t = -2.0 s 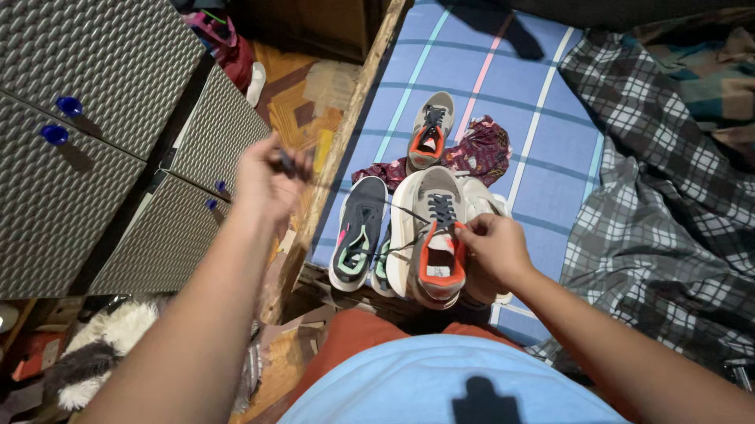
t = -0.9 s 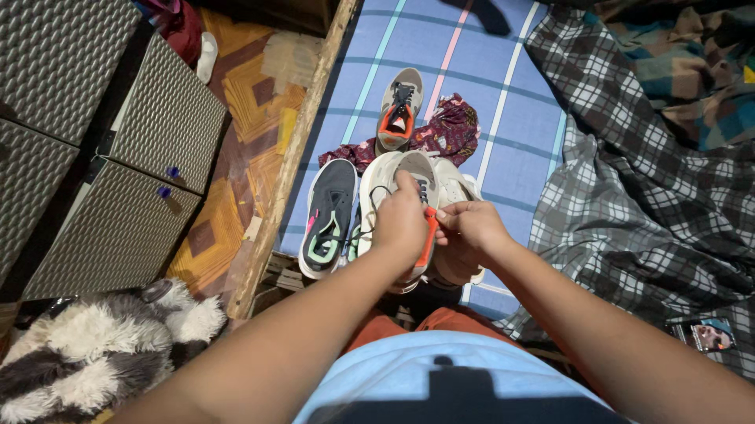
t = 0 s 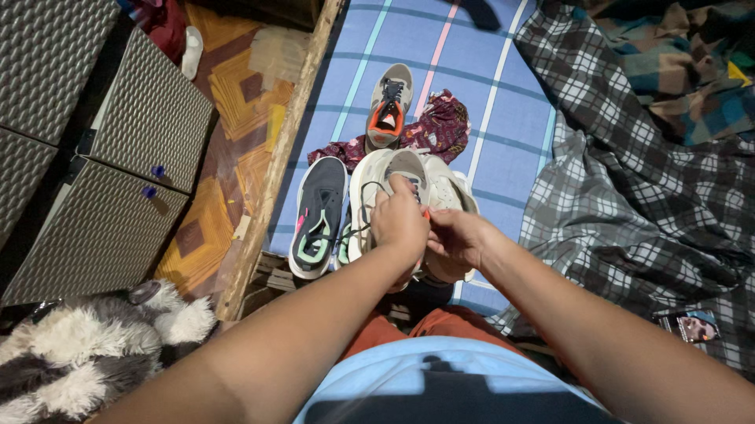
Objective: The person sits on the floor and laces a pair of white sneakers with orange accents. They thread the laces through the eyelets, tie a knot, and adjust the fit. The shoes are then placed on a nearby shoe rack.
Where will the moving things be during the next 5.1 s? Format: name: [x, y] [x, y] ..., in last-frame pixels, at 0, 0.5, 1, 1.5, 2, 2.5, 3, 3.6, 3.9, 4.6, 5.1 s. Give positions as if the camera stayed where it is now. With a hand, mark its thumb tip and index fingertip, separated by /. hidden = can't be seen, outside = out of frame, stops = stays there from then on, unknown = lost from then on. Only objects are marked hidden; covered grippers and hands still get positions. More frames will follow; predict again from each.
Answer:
grey sneaker with orange lining: [407, 206] [412, 218] [413, 217] [411, 222] [414, 230] [410, 227] [405, 226] [406, 222] [410, 228] stops
left hand: [423, 211]/[406, 187] [399, 229]/[397, 182] [406, 227]/[392, 207] [412, 218]/[393, 223] [438, 199]/[440, 191] [430, 202]/[422, 202] [422, 197]/[418, 211] [378, 201]/[376, 219] [392, 188]/[400, 205] [420, 203]/[415, 200] [419, 203]/[422, 213]
right hand: [430, 208]/[425, 214] [509, 187]/[498, 197] [541, 220]/[548, 214] [450, 206]/[451, 218] [441, 198]/[435, 186] [440, 213]/[443, 172] [432, 215]/[436, 201] [469, 211]/[460, 211] [445, 200]/[434, 189] [430, 217]/[439, 188] [439, 226]/[436, 211]

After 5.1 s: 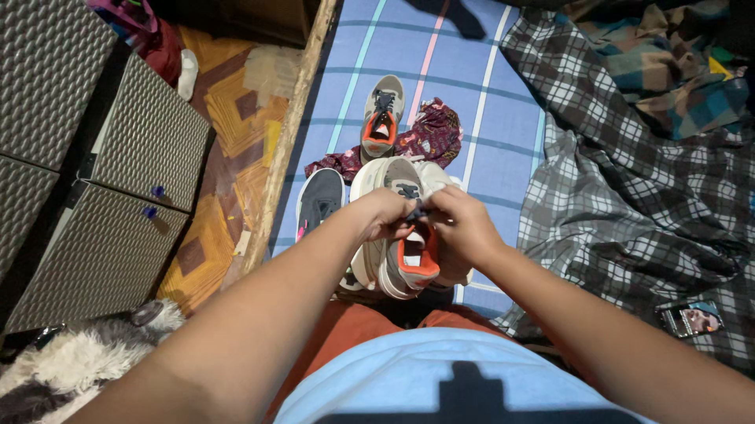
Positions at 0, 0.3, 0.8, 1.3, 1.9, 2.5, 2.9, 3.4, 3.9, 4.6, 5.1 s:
grey sneaker with orange lining: [407, 231] [406, 229] [396, 222] [399, 167] [365, 97] [424, 123] [352, 160] [241, 333] outside outside outside
grey sneaker with orange lining: [382, 117] [382, 117] [382, 117] [382, 117] [333, 76] [305, 115] [297, 179] [176, 369] outside outside hidden
left hand: [415, 202]/[418, 212] [380, 198]/[370, 201] [365, 191]/[361, 198] [351, 148]/[344, 147] [330, 104]/[325, 109] [280, 91]/[289, 94] [308, 171]/[273, 153] [270, 348]/[216, 305] outside outside outside
right hand: [435, 222]/[431, 207] [454, 228]/[460, 224] [406, 289]/[417, 264] [423, 176]/[425, 173] [373, 156]/[388, 133] [440, 137]/[458, 130] [361, 198]/[374, 158] [274, 333]/[265, 282] [145, 412]/[113, 391] outside outside

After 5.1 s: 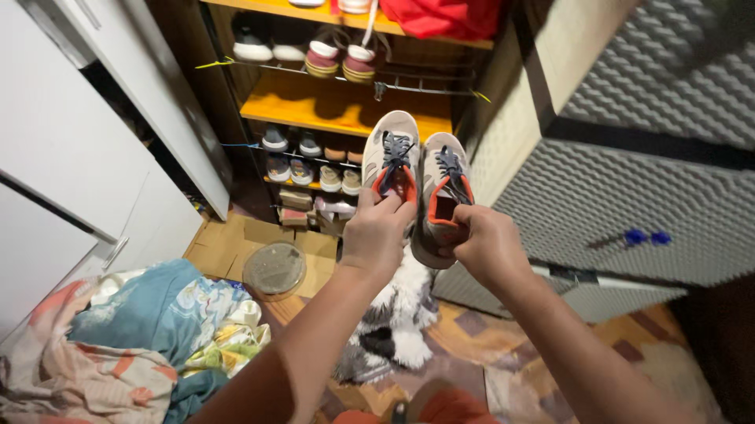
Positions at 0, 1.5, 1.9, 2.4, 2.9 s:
grey sneaker with orange lining: [445, 198] [439, 51] [444, 60] [436, 36] [436, 36]
grey sneaker with orange lining: [390, 168] [408, 22] [409, 33] [392, 37] [402, 22]
left hand: [395, 232]/[411, 211] [411, 64]/[394, 31] [407, 51]/[407, 56] [378, 51]/[388, 54] [424, 101]/[427, 114]
right hand: [451, 244]/[456, 227] [438, 77]/[466, 68] [446, 77]/[450, 75] [420, 73]/[437, 69] [427, 84]/[442, 79]

